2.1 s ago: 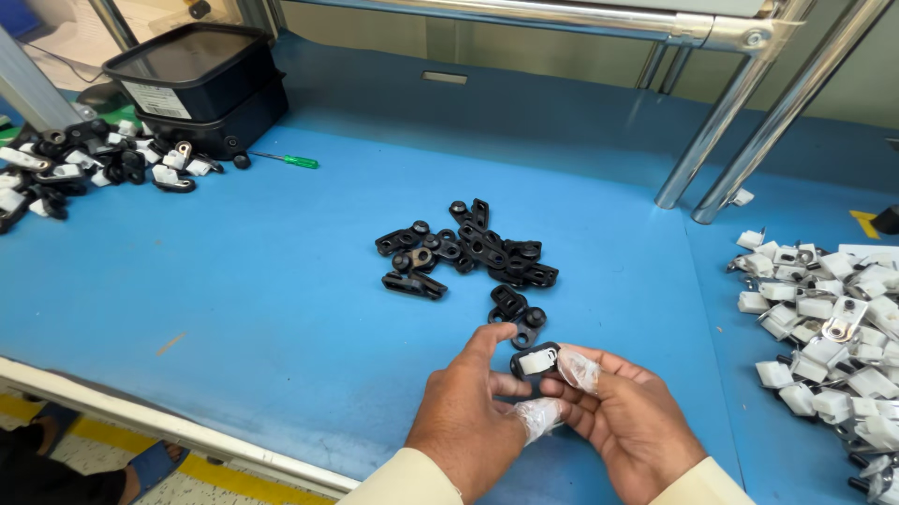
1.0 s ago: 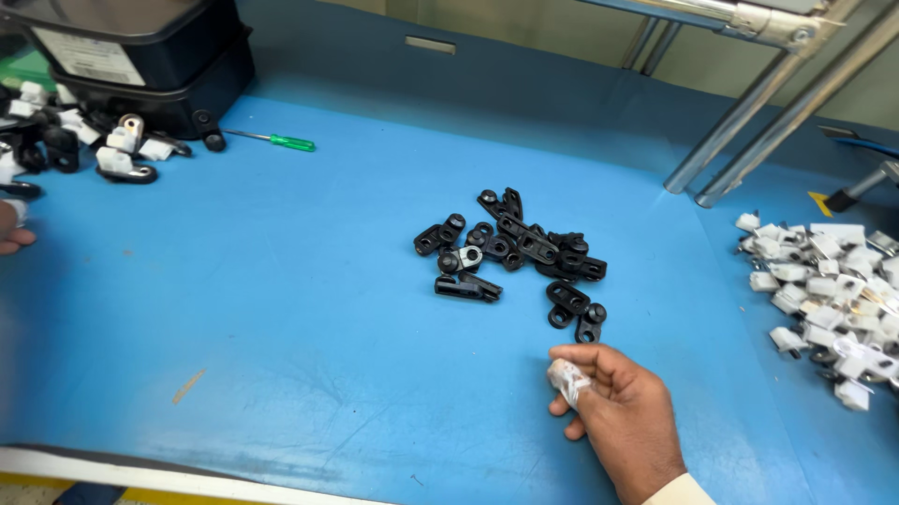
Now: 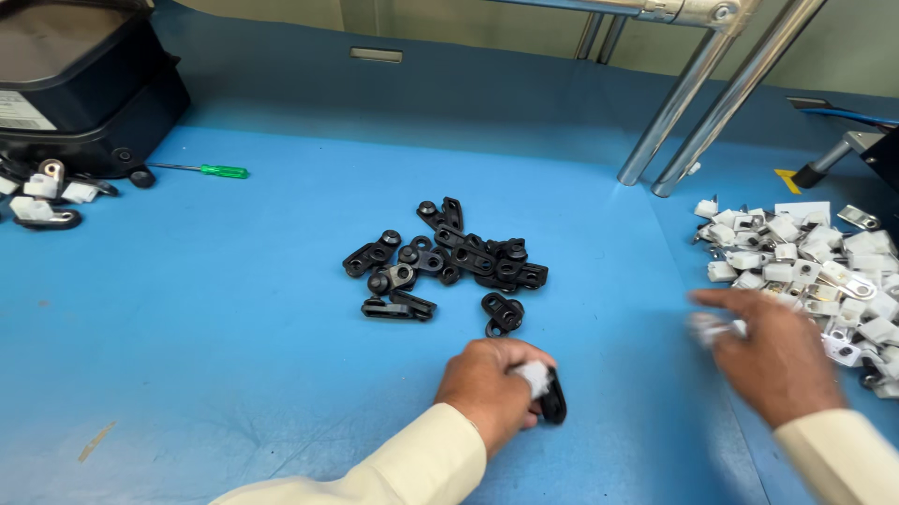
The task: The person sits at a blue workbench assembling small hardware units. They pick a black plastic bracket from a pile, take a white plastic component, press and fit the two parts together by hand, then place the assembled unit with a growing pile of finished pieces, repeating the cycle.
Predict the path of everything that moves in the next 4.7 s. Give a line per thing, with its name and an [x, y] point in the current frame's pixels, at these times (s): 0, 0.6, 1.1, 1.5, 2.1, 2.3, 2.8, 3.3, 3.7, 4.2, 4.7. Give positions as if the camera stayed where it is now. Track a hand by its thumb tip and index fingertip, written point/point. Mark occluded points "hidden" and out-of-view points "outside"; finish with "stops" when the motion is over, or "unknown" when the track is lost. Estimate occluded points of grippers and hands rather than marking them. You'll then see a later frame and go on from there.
black plastic bracket: [552, 397] [550, 398] [548, 399] [544, 400] [577, 419] stops
white plastic component with metal tab: [757, 329] [764, 333] [672, 344] [657, 349] [588, 395] [580, 392] [571, 396] [577, 388] [581, 391] [580, 391] [572, 392]
left hand: [536, 374]/[548, 370] [535, 389]/[536, 374] [530, 391]/[525, 380] [531, 388]/[521, 380] [550, 405]/[544, 405] [548, 402]/[543, 405] [552, 410]/[546, 398] [538, 401]/[543, 390] [534, 402]/[547, 390] [545, 401]/[547, 398] [549, 398]/[537, 412]
right hand: [707, 332]/[704, 311] [769, 345]/[749, 322] [678, 366]/[675, 323] [666, 363]/[674, 331] [614, 429]/[598, 378] [592, 415]/[592, 374] [579, 412]/[578, 371] [592, 402]/[578, 370] [597, 412]/[583, 379] [608, 422]/[585, 375] [602, 419]/[575, 370]

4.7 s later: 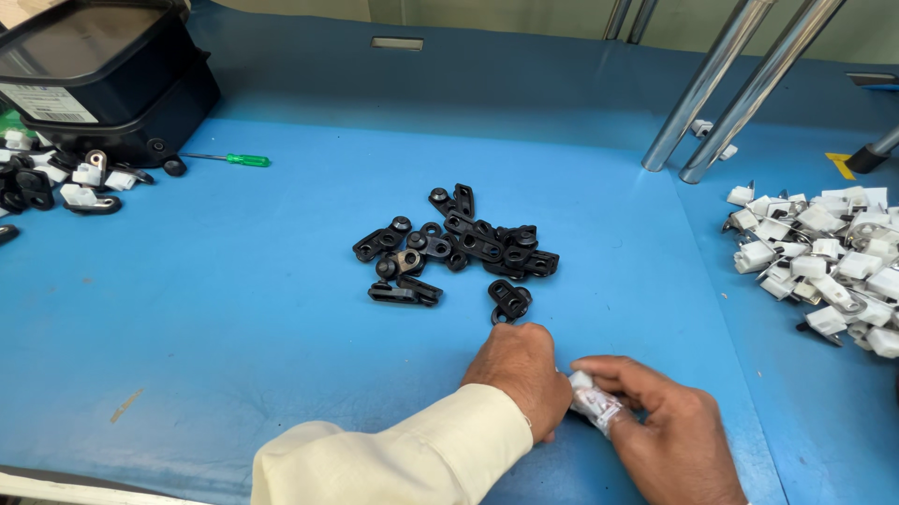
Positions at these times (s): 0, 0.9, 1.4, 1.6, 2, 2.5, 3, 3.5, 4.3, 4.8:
black plastic bracket: [577, 402] [570, 391] [565, 384] [565, 381] [565, 378] [550, 374] [542, 369] [523, 358] [536, 376] [527, 368]
white plastic component with metal tab: [580, 382] [580, 376] [574, 375] [573, 377] [572, 377] [565, 372] [551, 365] [525, 347] [537, 373] [521, 358]
left hand: [554, 387]/[541, 400] [554, 399]/[559, 375] [556, 398]/[540, 387] [552, 389]/[541, 381] [555, 394]/[546, 379] [551, 409]/[537, 369] [535, 404]/[531, 381] [520, 385]/[501, 329] [526, 408]/[528, 368] [509, 398]/[512, 346]
right hand: [611, 411]/[585, 361] [601, 382]/[581, 361] [594, 384]/[577, 357] [582, 382]/[578, 359] [580, 384]/[580, 361] [577, 357]/[569, 366] [569, 356]/[559, 357] [583, 344]/[570, 345] [566, 379]/[547, 381] [577, 380]/[555, 383]

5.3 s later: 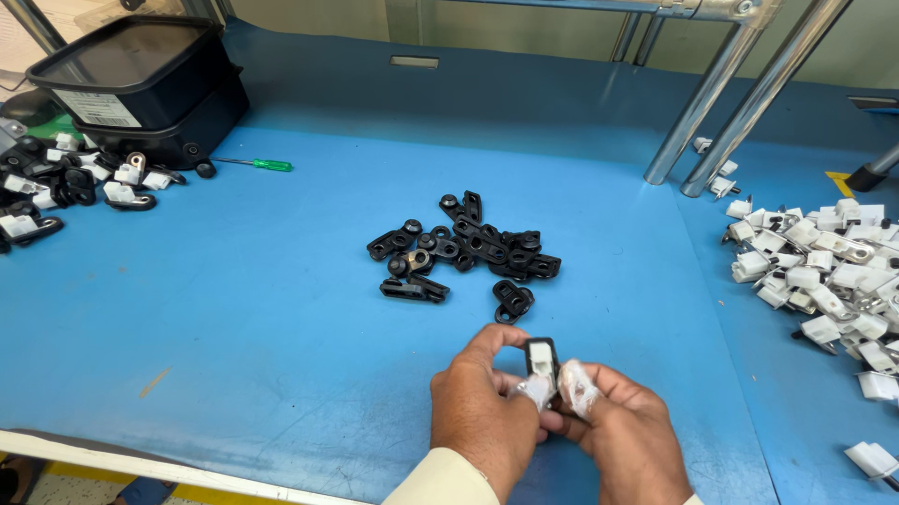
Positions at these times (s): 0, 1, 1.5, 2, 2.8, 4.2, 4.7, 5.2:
black plastic bracket: [542, 365] [533, 368] [522, 346] [525, 348] [518, 337] [124, 204] stops
white plastic component with metal tab: [541, 358] [526, 348] [522, 343] [519, 345] [512, 337] [109, 198] stops
left hand: [526, 393]/[529, 345] [527, 355]/[536, 344] [529, 353]/[528, 333] [525, 347]/[525, 341] [521, 345]/[517, 350] [132, 241]/[102, 213] [220, 370]/[208, 351] [332, 331]/[325, 315]
right hand: [579, 376]/[556, 376] [567, 366]/[553, 365] [574, 353]/[558, 361] [565, 349]/[552, 364] [573, 343]/[551, 345] [667, 245]/[666, 235] unknown

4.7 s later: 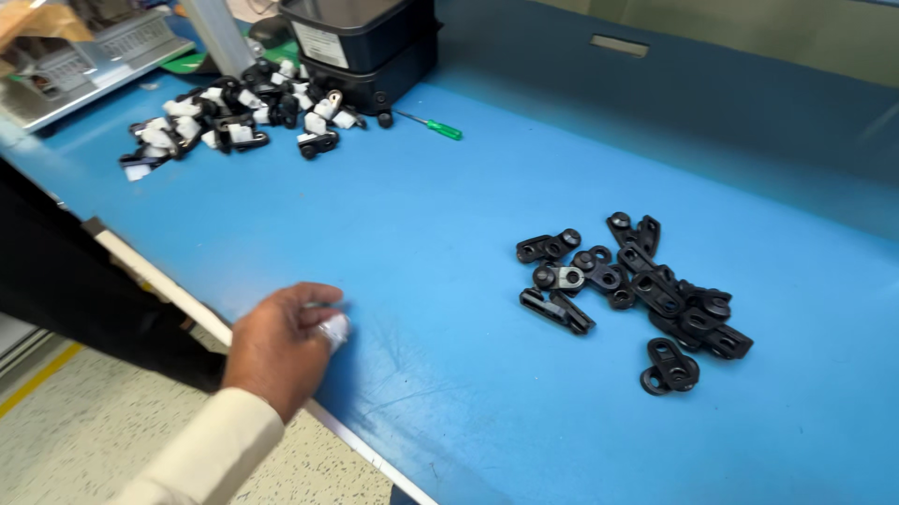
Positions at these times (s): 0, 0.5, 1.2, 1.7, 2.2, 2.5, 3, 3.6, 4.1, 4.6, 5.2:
black plastic bracket: [671, 363] [671, 363] [671, 363] [671, 363] [669, 372] [646, 379] [637, 431] [660, 470] [671, 486] outside [701, 496]
white plastic component with metal tab: hidden hidden outside outside [840, 400] [786, 439] [791, 444] [829, 494] [808, 494] [730, 504] [706, 494]
left hand: [346, 323]/[341, 299] [456, 329]/[453, 308] [536, 362]/[537, 339] [569, 364]/[594, 345] [639, 361]/[685, 347] [633, 386]/[637, 365] [616, 423]/[621, 411] [654, 444]/[650, 434] [664, 457]/[652, 459] [691, 491]/[683, 490] [673, 484]/[687, 481]

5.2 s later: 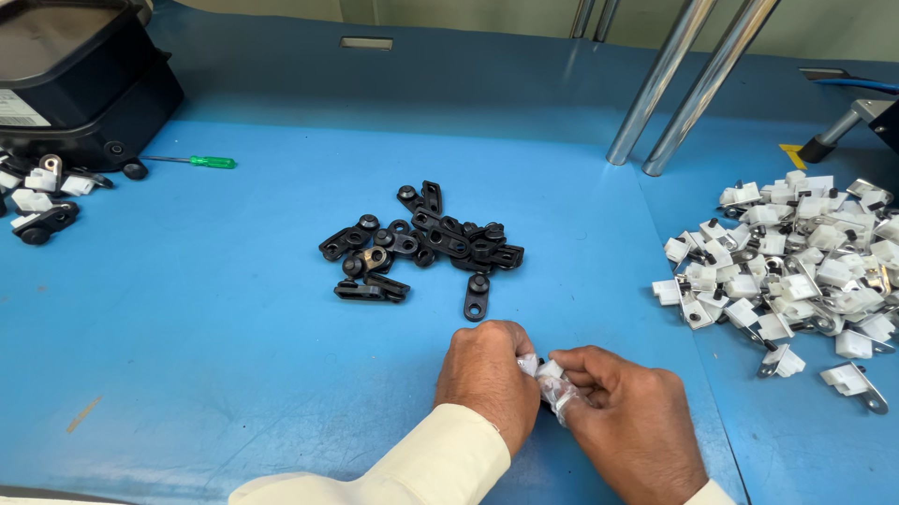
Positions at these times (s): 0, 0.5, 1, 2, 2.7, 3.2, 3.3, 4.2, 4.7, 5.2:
black plastic bracket: [542, 376] [545, 383] [539, 377] [531, 380] [526, 368] [537, 390] [532, 378] [506, 363] [517, 375] [521, 374]
white plastic component with metal tab: [551, 373] [551, 364] [550, 363] [535, 361] [536, 368] [538, 366] [539, 361] [510, 354] [522, 365] [527, 366]
left hand: [521, 378]/[529, 370] [521, 384]/[525, 361] [535, 400]/[515, 359] [518, 377]/[507, 373] [522, 390]/[505, 398] [515, 395]/[510, 382] [517, 394]/[515, 380] [510, 388]/[504, 338] [517, 404]/[519, 350] [517, 401]/[524, 344]
right hand: [555, 391]/[558, 352] [561, 381]/[556, 351] [574, 374]/[554, 347] [564, 375]/[537, 345] [541, 373]/[539, 350] [548, 366]/[536, 348] [554, 361]/[541, 349] [552, 369]/[539, 375] [546, 370]/[534, 384] [553, 374]/[538, 374]

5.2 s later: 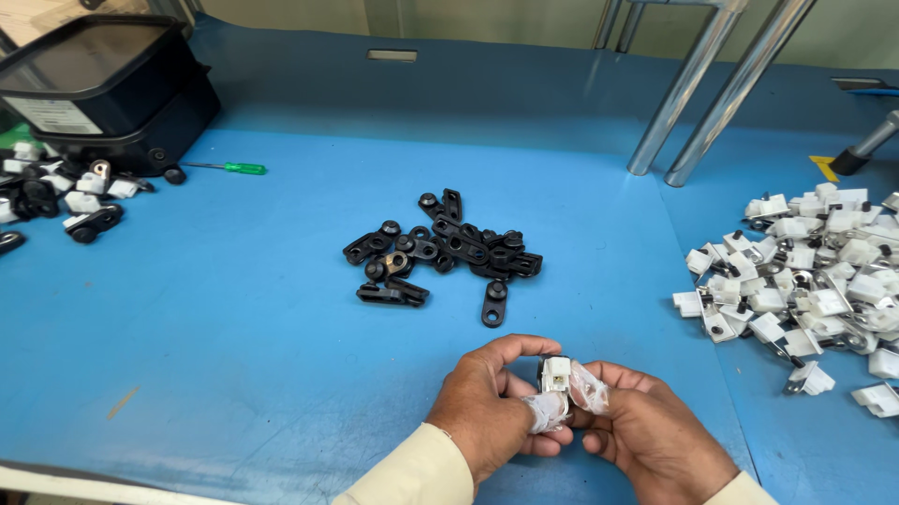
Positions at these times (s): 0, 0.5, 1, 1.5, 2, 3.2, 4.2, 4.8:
black plastic bracket: [551, 383] [557, 349] [568, 373] [564, 371] [558, 348] [573, 366] [582, 377] [596, 385]
white plastic component with metal tab: [556, 375] [560, 339] [577, 369] [570, 364] [565, 342] [573, 372] [575, 378] [587, 387]
left hand: [548, 409]/[554, 352] [546, 369]/[556, 321] [542, 399]/[571, 347] [535, 400]/[562, 353] [551, 375]/[550, 334] [555, 378]/[573, 357] [556, 384]/[569, 372] [570, 397]/[582, 388]
right hand: [582, 384]/[566, 383] [616, 378]/[592, 358] [603, 404]/[586, 392] [601, 405]/[586, 400] [603, 382]/[586, 378] [602, 392]/[592, 379] [604, 406]/[606, 378] [605, 408]/[618, 388]

